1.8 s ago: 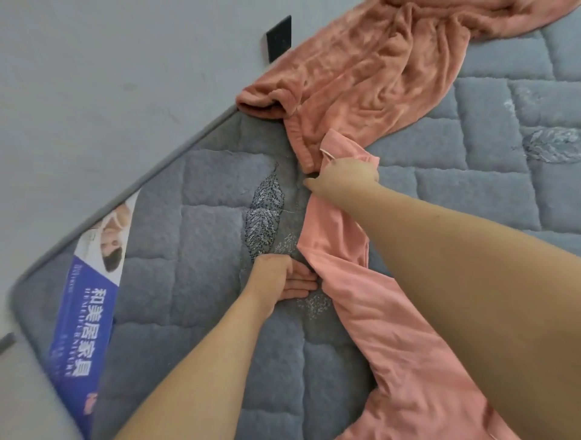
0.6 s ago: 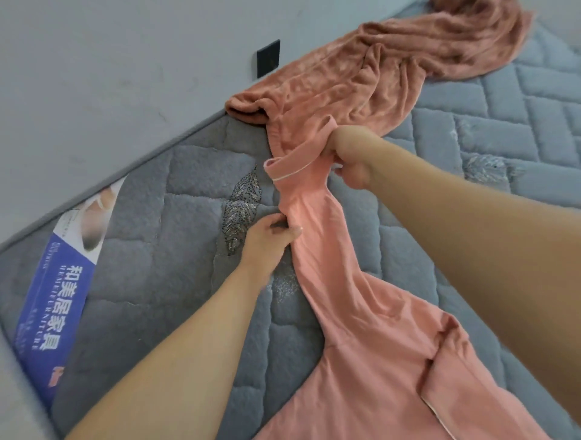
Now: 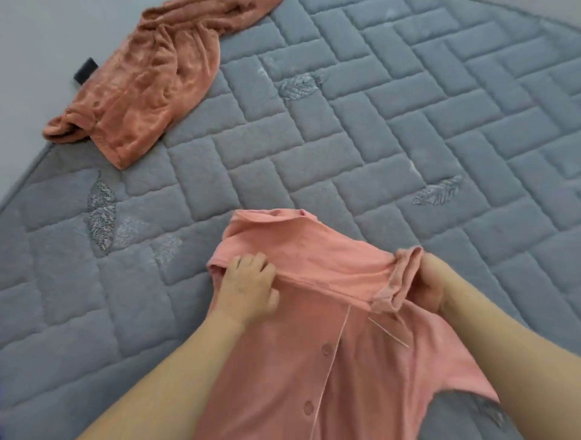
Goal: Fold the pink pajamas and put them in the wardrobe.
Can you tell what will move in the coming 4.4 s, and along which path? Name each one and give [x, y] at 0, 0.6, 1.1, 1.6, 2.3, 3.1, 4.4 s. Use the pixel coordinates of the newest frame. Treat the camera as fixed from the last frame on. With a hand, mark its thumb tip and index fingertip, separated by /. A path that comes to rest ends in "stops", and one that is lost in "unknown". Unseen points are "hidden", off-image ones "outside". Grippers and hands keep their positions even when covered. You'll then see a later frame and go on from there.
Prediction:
pink pajama shirt: [322, 336] [351, 361] [352, 367] [414, 376] [394, 407] [309, 361] [355, 434]
left hand: [270, 291]/[264, 284] [350, 313]/[348, 285] [510, 438]/[517, 412] outside [445, 339]/[458, 353] [221, 343]/[203, 323] [225, 418]/[241, 399]
right hand: [391, 235]/[382, 242] [454, 331]/[448, 329] outside outside [521, 311]/[526, 309] [301, 379]/[309, 364] outside

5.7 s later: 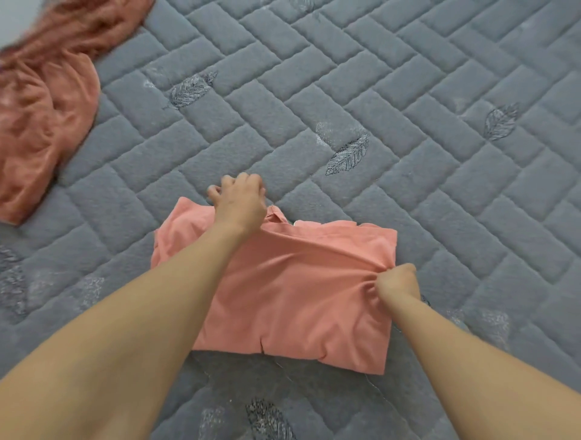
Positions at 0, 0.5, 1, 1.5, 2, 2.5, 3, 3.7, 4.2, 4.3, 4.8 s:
pink pajama shirt: [286, 286] [284, 286] [273, 284] [269, 292] [251, 305] [207, 320] outside [225, 363] [204, 332] [205, 328] [203, 340]
left hand: [259, 191]/[261, 193] [258, 197]/[257, 204] [276, 337]/[254, 316] [237, 321]/[230, 319] [141, 336]/[143, 341] [95, 316]/[105, 306] unknown
right hand: [388, 280]/[399, 277] [321, 216]/[328, 215] [312, 211]/[322, 202] [278, 223]/[287, 210] [175, 252]/[205, 219] [115, 260]/[126, 250] outside [298, 303]/[292, 309] [188, 257]/[193, 244] [183, 256]/[189, 246] [153, 281]/[179, 273]

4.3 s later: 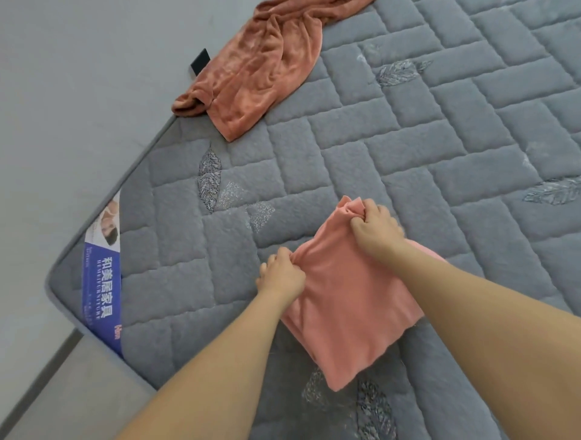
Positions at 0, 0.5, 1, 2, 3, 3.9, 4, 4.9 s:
pink pajama shirt: [350, 292] [350, 302] [310, 302] hidden hidden hidden hidden hidden
left hand: [292, 266]/[291, 260] [297, 269]/[297, 277] [268, 297]/[261, 302] unknown
right hand: [357, 219]/[360, 213] [326, 229]/[339, 233] [281, 244]/[288, 240] unknown

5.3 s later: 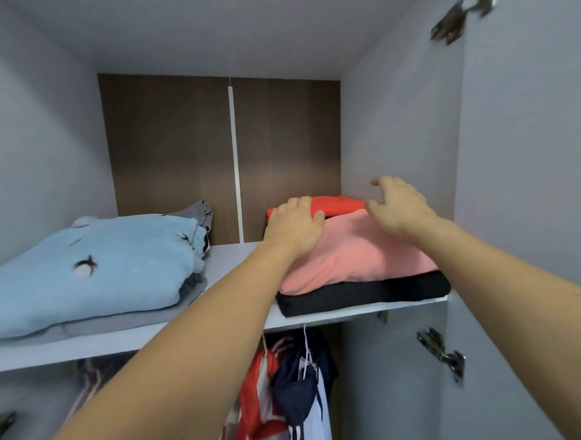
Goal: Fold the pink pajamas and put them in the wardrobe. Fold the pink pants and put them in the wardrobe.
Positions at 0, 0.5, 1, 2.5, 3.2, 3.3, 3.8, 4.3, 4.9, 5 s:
left hand: [316, 210]/[306, 199] [493, 285]/[472, 209] unknown
right hand: [369, 199]/[375, 181] outside unknown

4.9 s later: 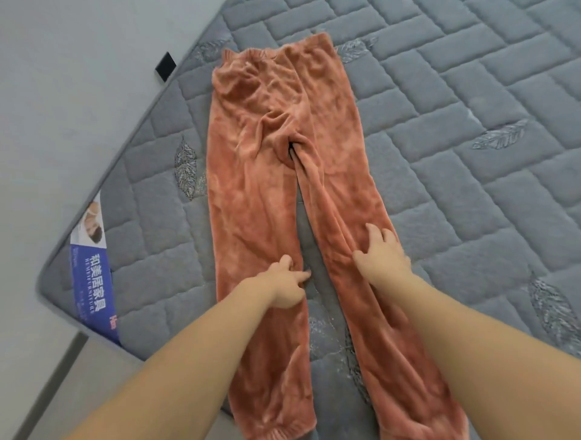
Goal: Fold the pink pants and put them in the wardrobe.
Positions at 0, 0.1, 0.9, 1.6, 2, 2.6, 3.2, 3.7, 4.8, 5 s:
salmon-pink fleece pants: [290, 191] [287, 187] [285, 168] [285, 151] [284, 145] [296, 162] [294, 153] [298, 163] [337, 167] [340, 170]
left hand: [302, 288]/[311, 271] [288, 266]/[305, 255] [229, 104]/[217, 115] [270, 75]/[258, 70] [270, 67]/[259, 57] [269, 107]/[260, 89] [270, 108]/[261, 88] [272, 117]/[262, 100] [427, 276]/[425, 280] [442, 319]/[431, 323]
right hand: [358, 251]/[368, 227] [362, 230]/[387, 213] [296, 132]/[303, 103] [302, 132]/[304, 109] [304, 133]/[304, 110] [326, 71]/[337, 69] [317, 140]/[322, 123] [314, 131]/[320, 117] [526, 357]/[523, 368] [537, 359]/[557, 378]

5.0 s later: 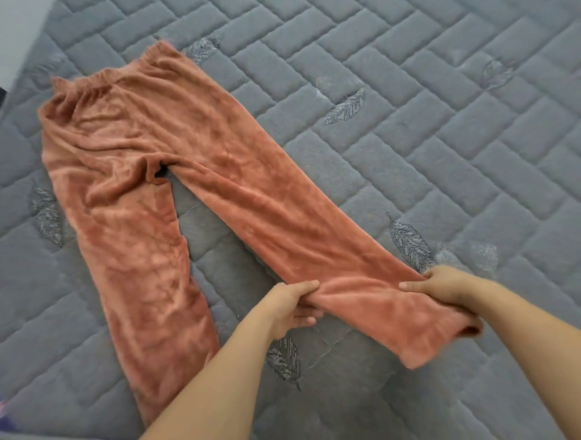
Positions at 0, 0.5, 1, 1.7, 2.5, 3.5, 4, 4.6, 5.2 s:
salmon-pink fleece pants: [195, 177] [188, 192] [157, 200] [244, 200] [282, 203] [232, 182] [234, 173] [234, 176] [240, 180]
left hand: [321, 284]/[318, 290] [162, 280]/[153, 270] [113, 295]/[113, 295] [277, 195]/[279, 208] [381, 332]/[344, 272] [138, 93]/[138, 110] [222, 72]/[210, 61] [221, 136]/[211, 108] [227, 131]/[211, 110]
right hand: [396, 290]/[413, 299] [254, 343]/[257, 331] [131, 413]/[166, 381] [360, 291]/[348, 302] [411, 325]/[420, 312] [230, 155]/[238, 132] [246, 134]/[250, 127] [247, 131]/[253, 138] [266, 161]/[256, 143]

